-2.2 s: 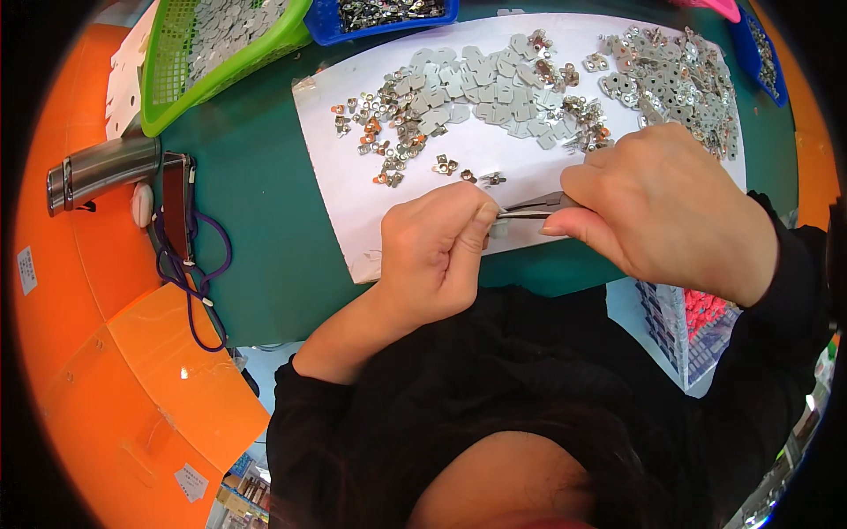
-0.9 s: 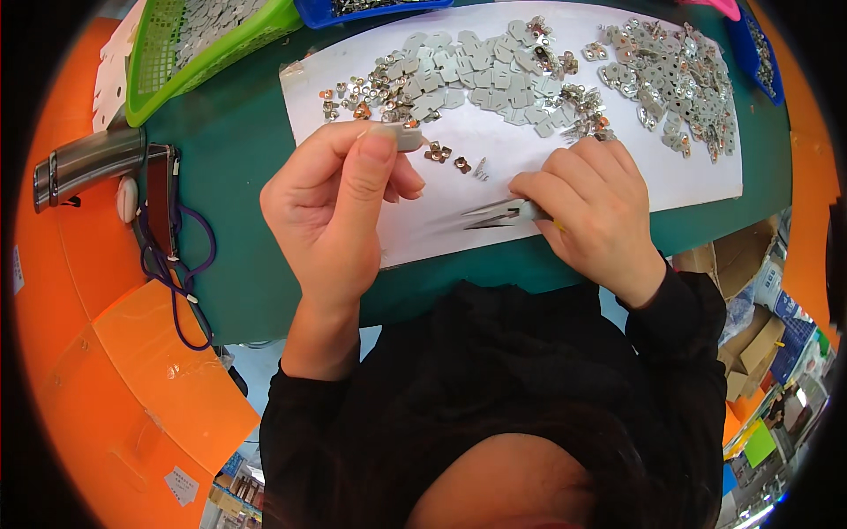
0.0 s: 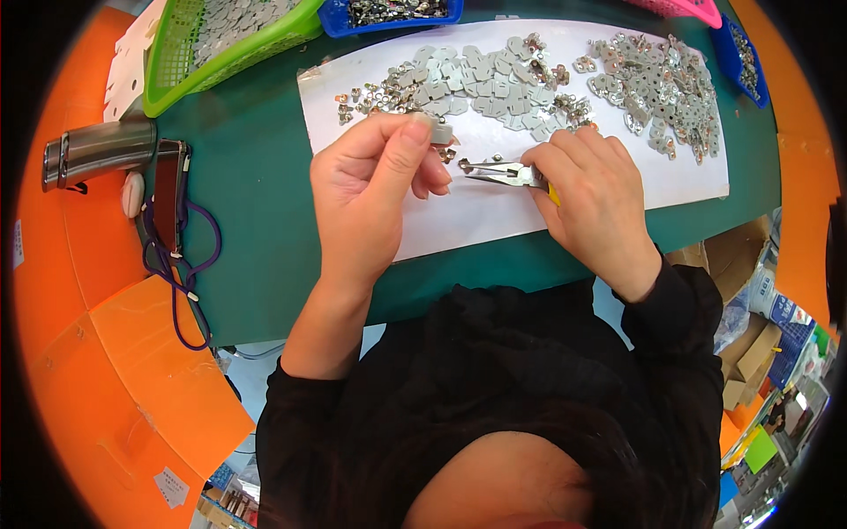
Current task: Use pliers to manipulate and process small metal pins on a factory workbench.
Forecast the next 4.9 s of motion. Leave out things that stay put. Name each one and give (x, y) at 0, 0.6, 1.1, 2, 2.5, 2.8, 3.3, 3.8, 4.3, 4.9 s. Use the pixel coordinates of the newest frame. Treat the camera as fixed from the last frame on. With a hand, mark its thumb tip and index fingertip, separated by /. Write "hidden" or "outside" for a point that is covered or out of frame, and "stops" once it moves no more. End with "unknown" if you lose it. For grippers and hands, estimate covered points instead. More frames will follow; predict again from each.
yellow-handled needle-nose pliers: (532, 176) (551, 254) (586, 225) (518, 200) (514, 191) (560, 143) (548, 124) (540, 134) (538, 216) (557, 180)
small gray metal plate: (438, 134) (435, 130) (484, 157) (437, 138) (451, 144) (451, 146) (494, 204) (492, 204) (462, 182) (473, 202)
small shiny metal clip: hidden hidden hidden (467, 178) (481, 184) (490, 187) (505, 194) (502, 194) (476, 176) (485, 194)
left hand: (415, 123)/(438, 134) (408, 115)/(443, 139) (463, 139)/(488, 164) (410, 126)/(445, 150) (421, 128)/(452, 161) (421, 127)/(461, 151) (473, 201)/(504, 173) (454, 200)/(488, 173) (468, 181)/(470, 152) (474, 193)/(483, 160)
right hand: (543, 187)/(535, 164) (550, 247)/(525, 222) (553, 209)/(557, 205) (516, 185)/(494, 165) (517, 190)/(486, 168) (502, 172)/(512, 159) (513, 149)/(508, 162) (499, 168)/(513, 184) (523, 193)/(503, 155) (574, 184)/(554, 123)

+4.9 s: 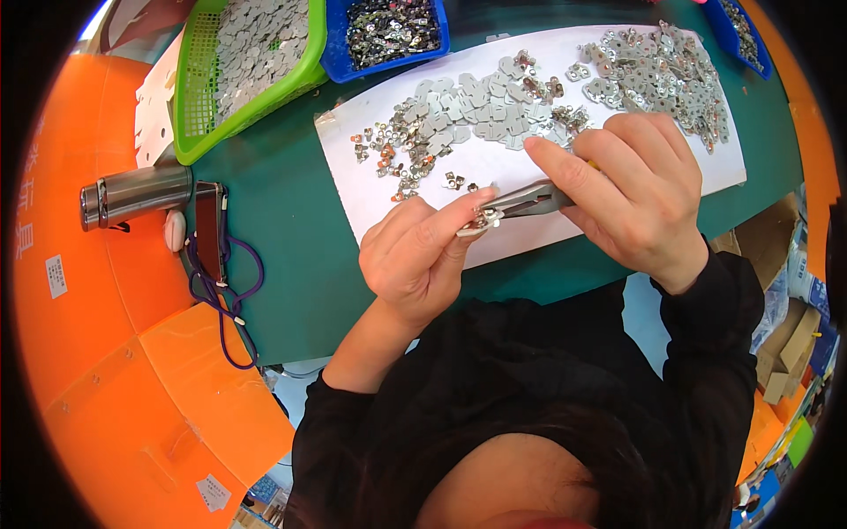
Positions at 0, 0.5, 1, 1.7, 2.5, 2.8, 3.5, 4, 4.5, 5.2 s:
yellow-handled needle-nose pliers: (556, 196) (553, 223) (539, 229) (533, 208) (506, 207) (507, 206) (497, 215) (669, 112) (574, 153) (579, 135)
small gray metal plate: (478, 226) (458, 201) (464, 212) (457, 199) (440, 186) (441, 186) (436, 198) (638, 81) hidden hidden
small shiny metal clip: (488, 217) (472, 203) (476, 213) (472, 197) (443, 174) (444, 173) (446, 192) hidden hidden hidden
small shiny metal clip: hidden hidden hidden hidden hidden hidden hidden hidden (405, 204) (447, 223)
left hand: (480, 216)/(481, 188) (453, 198)/(467, 191) (465, 209)/(473, 203) (451, 202)/(464, 204) (438, 192)/(455, 193) (439, 191)/(456, 192) (434, 198)/(447, 207) (393, 152)/(442, 145) (370, 151)/(407, 134) (453, 168)/(483, 160)
right hand: (576, 196)/(542, 143) (541, 246)/(561, 256) (528, 225)/(571, 292) (517, 223)/(553, 224) (507, 209)/(533, 231) (505, 208)/(532, 229) (497, 219)/(527, 237) (665, 123)/(671, 140) (558, 161)/(564, 136) (532, 141)/(537, 138)

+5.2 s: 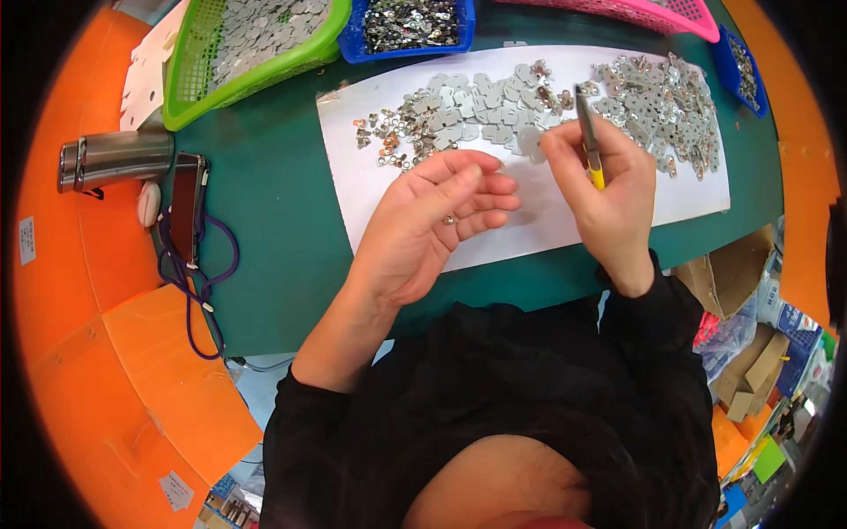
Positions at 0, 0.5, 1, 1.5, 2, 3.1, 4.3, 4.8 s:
yellow-handled needle-nose pliers: (592, 148) (543, 212) (559, 203) (475, 226) (575, 154) (572, 207) (562, 219) (552, 225)
small gray metal plate: (532, 142) (481, 169) (485, 163) (470, 159) (525, 211) (495, 229) (485, 198) (479, 199)
small shiny metal clip: (450, 220) (482, 197) (496, 195) (513, 194) (530, 193) (504, 218) (498, 198) (491, 192)
left hand: (465, 163)/(493, 160) (470, 169)/(482, 143) (462, 162)/(484, 153) (442, 151)/(457, 166) (503, 214)/(505, 196) (497, 232)/(482, 227) (478, 206)/(473, 192) (475, 205)/(468, 187)
right hand: (546, 148)/(551, 146) (519, 187)/(510, 171) (510, 186)/(516, 178) (481, 210)/(461, 191) (532, 180)/(528, 183) (569, 181)/(559, 151) (550, 239)/(558, 272) (538, 226)/(569, 288)

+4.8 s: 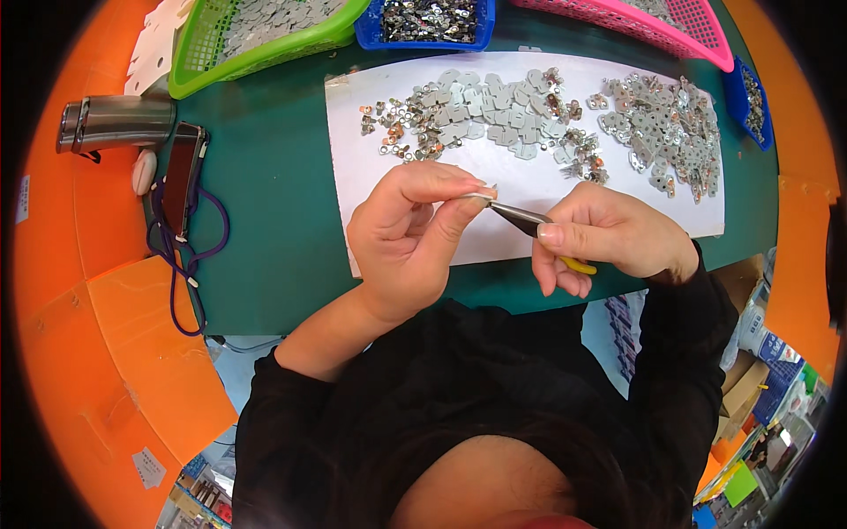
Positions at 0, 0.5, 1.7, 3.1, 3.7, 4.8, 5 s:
yellow-handled needle-nose pliers: (547, 230) (532, 219) (533, 212) (621, 203) (571, 209) (571, 201) (568, 211)
small gray metal plate: (478, 197) (460, 178) (464, 191) hidden hidden hidden hidden
small gray metal plate: hidden hidden hidden (426, 154) (441, 157) (501, 215) (502, 220)
small shiny metal clip: (490, 192) (474, 180) (475, 188) hidden hidden hidden hidden
left hand: (473, 202)/(468, 184) (458, 183)/(451, 169) (465, 195)/(458, 180) (420, 160)/(420, 146) (428, 155)/(433, 135) (498, 220)/(486, 196) (498, 217)/(499, 186)
right hand: (533, 230)/(557, 293) (512, 235)/(545, 235) (525, 227)/(555, 227) (593, 201)/(603, 188) (573, 213)/(574, 197) (525, 213)/(524, 209) (522, 220)/(519, 212)

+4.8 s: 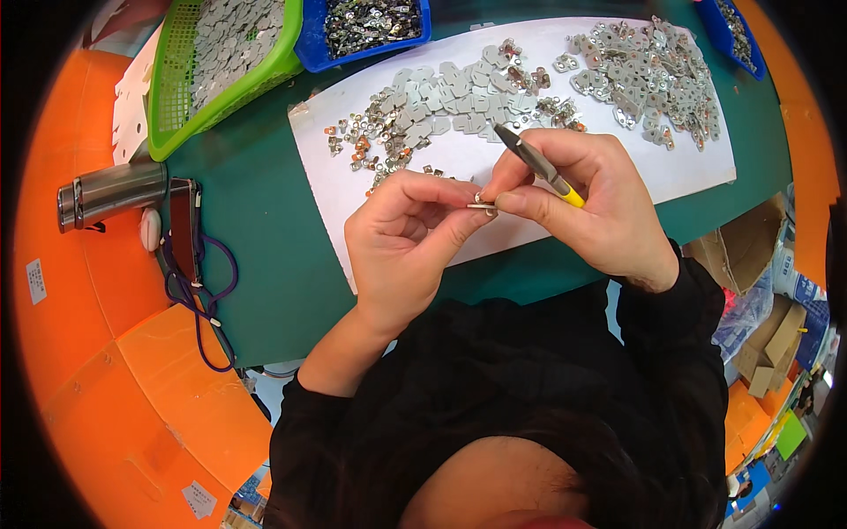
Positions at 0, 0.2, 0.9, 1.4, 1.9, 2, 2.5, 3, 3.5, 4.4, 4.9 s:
yellow-handled needle-nose pliers: (552, 179) (551, 190) (552, 181) (546, 189) (552, 195) (551, 195) (536, 211) (538, 241) (518, 228) (568, 218) (565, 216)
small gray metal plate: (482, 208) (483, 213) (472, 192) (476, 197) (483, 208) (482, 209) (472, 207) (471, 220) (462, 212) (498, 232) (497, 234)
small shiny metal clip: (482, 200) (480, 196) (475, 183) (480, 187) (486, 200) (485, 200) (484, 205) (482, 210) (491, 215) (506, 224) (506, 226)
left hand: (481, 213)/(461, 192) (479, 211)/(472, 179) (460, 200)/(458, 167) (462, 201)/(464, 168) (466, 207)/(477, 181) (466, 206)/(479, 183) (462, 202)/(471, 198) (463, 205)/(466, 214) (457, 199)/(457, 210) (493, 220)/(488, 224) (492, 220)/(487, 224)
right hand: (504, 201)/(503, 197) (503, 210)/(498, 202) (550, 196)/(537, 147) (541, 202)/(534, 154) (549, 206)/(544, 159) (547, 207)/(543, 160) (529, 223)/(535, 195) (532, 230)/(548, 297) (517, 232)/(543, 264) (576, 230)/(606, 211) (572, 225)/(602, 204)

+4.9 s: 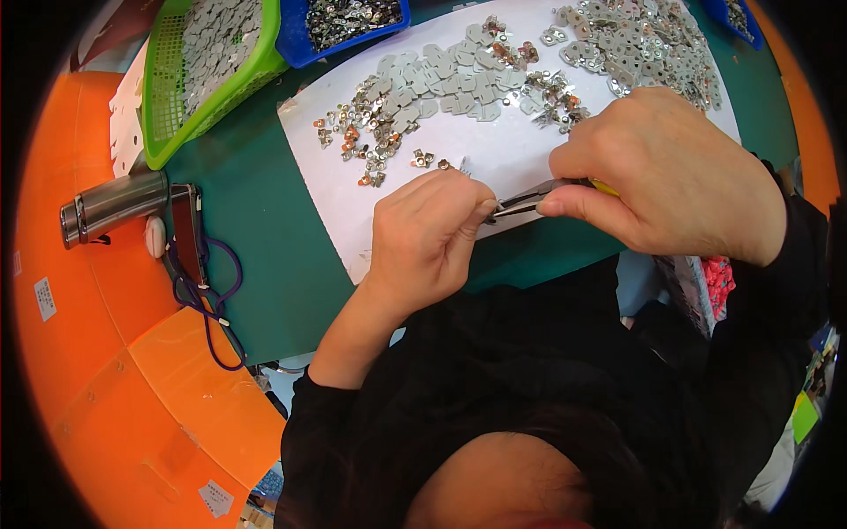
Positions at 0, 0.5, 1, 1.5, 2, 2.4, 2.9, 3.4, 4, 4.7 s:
yellow-handled needle-nose pliers: (560, 193) (549, 191) (621, 119) (651, 80) (546, 123) (488, 149) (505, 132) (481, 138) (501, 154) (494, 152)
small gray metal plate: (490, 216) (482, 213) (571, 104) hidden hidden hidden hidden hidden hidden hidden
small gray metal plate: hidden hidden hidden hidden (415, 123) (377, 113) (380, 126) (403, 143) (432, 165) (365, 135)
left hand: (485, 202)/(479, 206) (476, 197)/(477, 206) (467, 176)/(475, 146) (314, 141)/(316, 121) (418, 138)/(404, 122) (373, 120)/(370, 109) (375, 140)/(376, 112) (420, 167)/(413, 130) (420, 167)/(412, 135) (356, 139)/(354, 117)
right hand: (567, 201)/(598, 178) (551, 204)/(586, 185) (622, 139)/(644, 137) (643, 99)/(645, 98) (520, 132)/(520, 110) (480, 156)/(472, 133) (490, 141)/(481, 124) (453, 149)/(455, 138) (485, 164)/(468, 148) (513, 153)/(491, 133)

